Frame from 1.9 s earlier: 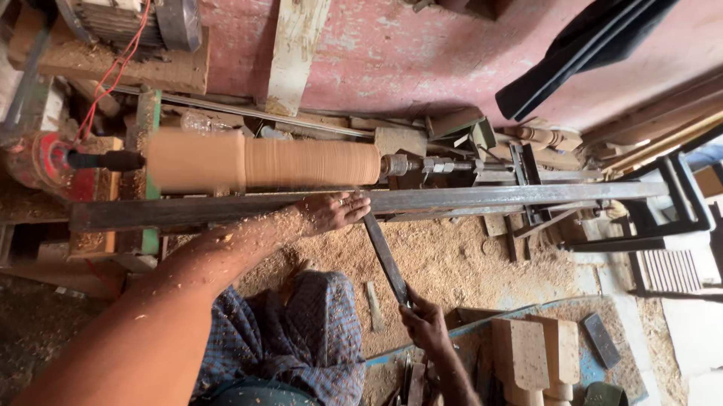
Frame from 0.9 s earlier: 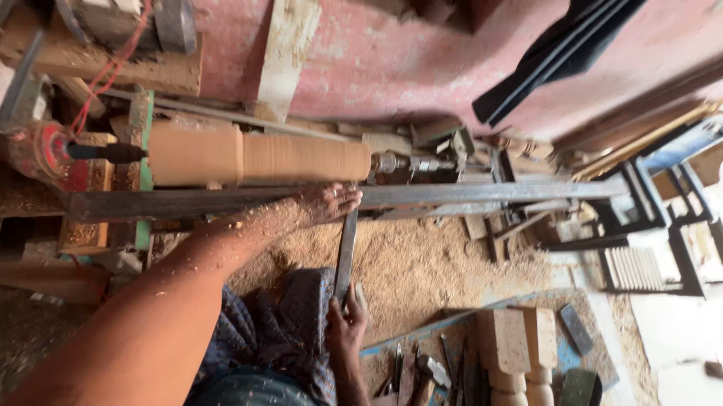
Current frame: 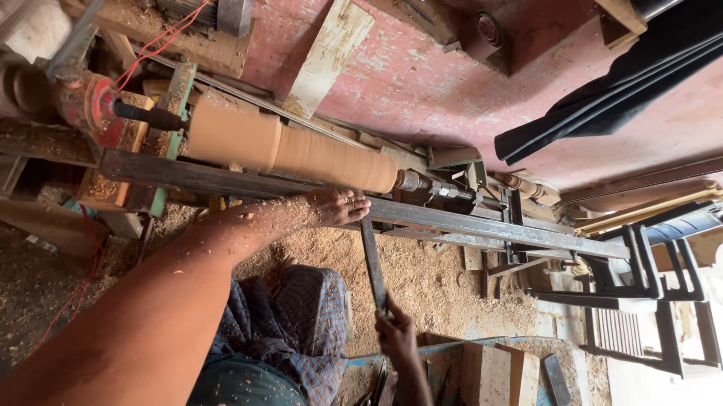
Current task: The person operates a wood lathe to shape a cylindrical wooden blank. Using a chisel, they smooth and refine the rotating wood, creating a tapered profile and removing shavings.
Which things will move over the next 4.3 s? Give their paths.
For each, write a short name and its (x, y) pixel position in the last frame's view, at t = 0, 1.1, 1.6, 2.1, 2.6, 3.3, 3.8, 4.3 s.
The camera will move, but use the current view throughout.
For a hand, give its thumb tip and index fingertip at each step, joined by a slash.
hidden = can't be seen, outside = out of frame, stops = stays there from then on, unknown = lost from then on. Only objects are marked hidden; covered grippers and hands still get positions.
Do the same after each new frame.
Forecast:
long flat steel chisel: (373, 262) (378, 261) (355, 262) (343, 263) (368, 266) (337, 259) (350, 264) (357, 260)
left hand: (352, 210)/(367, 208) (347, 211)/(361, 207) (343, 206)/(357, 202) (344, 208)/(365, 211) (340, 212)/(361, 212) (336, 201)/(358, 203) (336, 204)/(356, 207) (332, 204)/(350, 204)
right hand: (378, 313)/(383, 294) (389, 309)/(390, 288) (350, 316)/(358, 297) (327, 312)/(341, 293) (378, 314)/(379, 293) (320, 304)/(338, 286) (347, 317)/(358, 295) (365, 311)/(371, 289)

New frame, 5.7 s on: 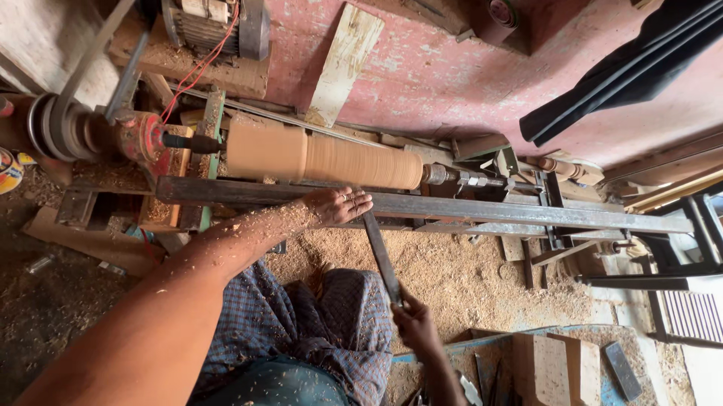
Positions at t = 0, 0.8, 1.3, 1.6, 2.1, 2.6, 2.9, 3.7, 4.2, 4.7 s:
long flat steel chisel: (381, 256) (365, 259) (370, 253) (347, 256) (358, 253) (362, 252) (332, 254) (360, 248) (328, 254) (344, 248)
left hand: (354, 208)/(370, 204) (344, 207)/(363, 206) (346, 208)/(360, 200) (345, 197)/(365, 198) (333, 206)/(353, 202) (338, 206)/(350, 203) (332, 198)/(350, 197) (327, 203)/(341, 196) (319, 200)/(341, 196) (320, 197)/(336, 190)
right hand: (393, 308)/(395, 286) (369, 317)/(377, 290) (380, 309)/(386, 282) (329, 310)/(350, 285) (363, 308)/(372, 282) (375, 306)/(379, 278) (317, 308)/(339, 281) (382, 299)/(379, 272) (319, 311)/(334, 285) (352, 305)/(355, 276)

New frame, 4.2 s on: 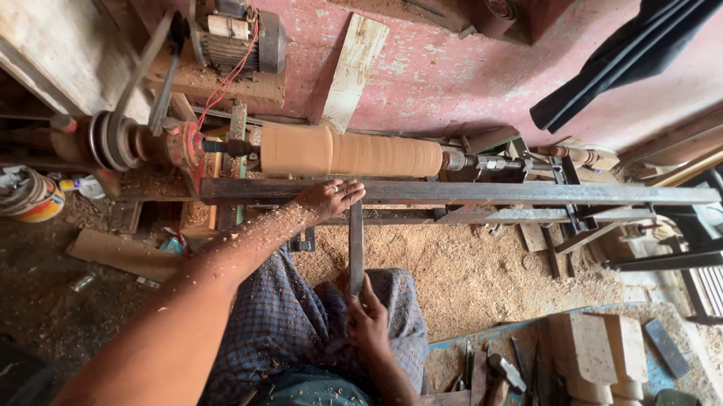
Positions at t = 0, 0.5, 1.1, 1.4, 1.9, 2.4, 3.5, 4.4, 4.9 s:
long flat steel chisel: (356, 246) (371, 240) (377, 230) (378, 228) (434, 256) outside hidden hidden hidden
left hand: (343, 196)/(364, 191) (343, 194)/(358, 186) (341, 197)/(347, 182) (338, 197)/(347, 181) (303, 240)/(305, 234) (360, 292)/(360, 276) (366, 302)/(372, 273) (325, 202)/(344, 198) (337, 196)/(356, 189)
right hand: (352, 301)/(364, 276) (384, 292)/(384, 266) (410, 270)/(401, 249) (413, 267)/(404, 245) (434, 321)/(433, 315) outside (427, 315)/(438, 298) (324, 245)/(339, 218) (333, 242)/(348, 215)

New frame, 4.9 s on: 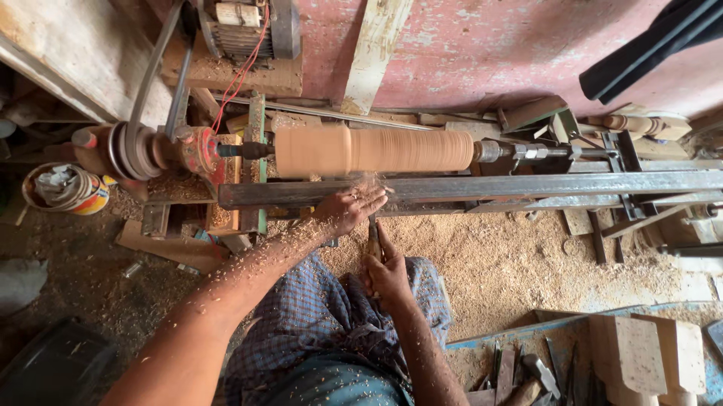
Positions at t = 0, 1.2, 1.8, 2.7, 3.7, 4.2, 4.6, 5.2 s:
wooden-handled chisel: (374, 237) (423, 229) (420, 229) (432, 231) (442, 229) (458, 229) (446, 226) (462, 226)
left hand: (366, 203)/(387, 196) (413, 199)/(432, 193) (411, 209)/(430, 201) (417, 213)/(433, 197) (433, 216)/(446, 202) (449, 209)/(461, 201) (435, 210)/(449, 198) (447, 204)/(466, 199)
right hand: (363, 259)/(379, 225) (418, 254)/(429, 222) (424, 258)/(429, 235) (435, 257)/(443, 235) (443, 255)/(454, 234) (454, 253)/(464, 233) (447, 253)/(456, 229) (459, 253)/(471, 231)

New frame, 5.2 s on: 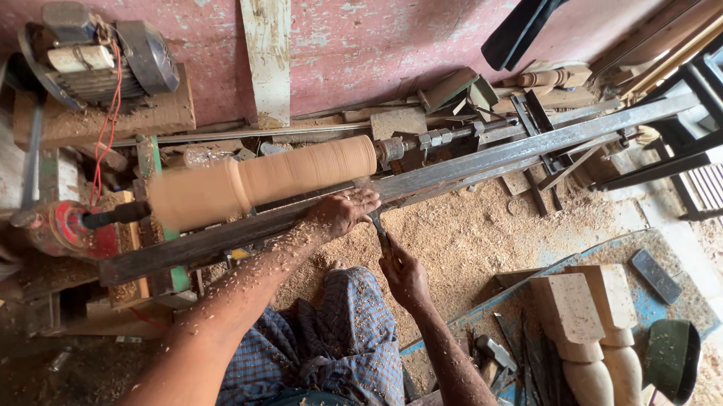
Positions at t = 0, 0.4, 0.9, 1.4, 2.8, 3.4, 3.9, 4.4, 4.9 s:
wooden-handled chisel: (382, 232) (394, 230) (400, 228) (387, 229) (356, 244) (330, 245) (331, 246) (345, 240) (325, 245)
left hand: (362, 212)/(380, 202) (375, 209)/(391, 197) (392, 215)/(409, 203) (376, 218)/(396, 202) (335, 222)/(362, 217) (316, 226)/(338, 219) (319, 226)/(337, 216) (328, 216)/(348, 209) (314, 218)/(330, 207)
right hand: (383, 262)/(392, 235) (395, 257)/(402, 231) (398, 249)/(406, 224) (392, 250)/(387, 231) (354, 270)/(362, 241) (333, 278)/(340, 246) (334, 277)/(342, 251) (347, 269)/(354, 241) (328, 276)/(333, 245)

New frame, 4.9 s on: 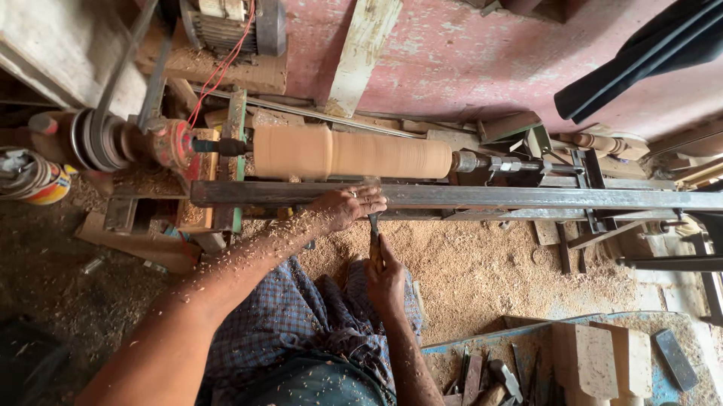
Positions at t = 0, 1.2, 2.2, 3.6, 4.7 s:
wooden-handled chisel: (374, 236) (346, 240) (354, 236) (400, 232) (399, 235)
left hand: (368, 210)/(388, 204) (330, 221)/(361, 206) (331, 215)/(365, 201) (379, 207)/(410, 192) (389, 218)/(406, 203)
right hand: (372, 264)/(383, 238) (338, 264)/(354, 239) (350, 258)/(365, 233) (397, 258)/(406, 238) (395, 262)/(406, 240)

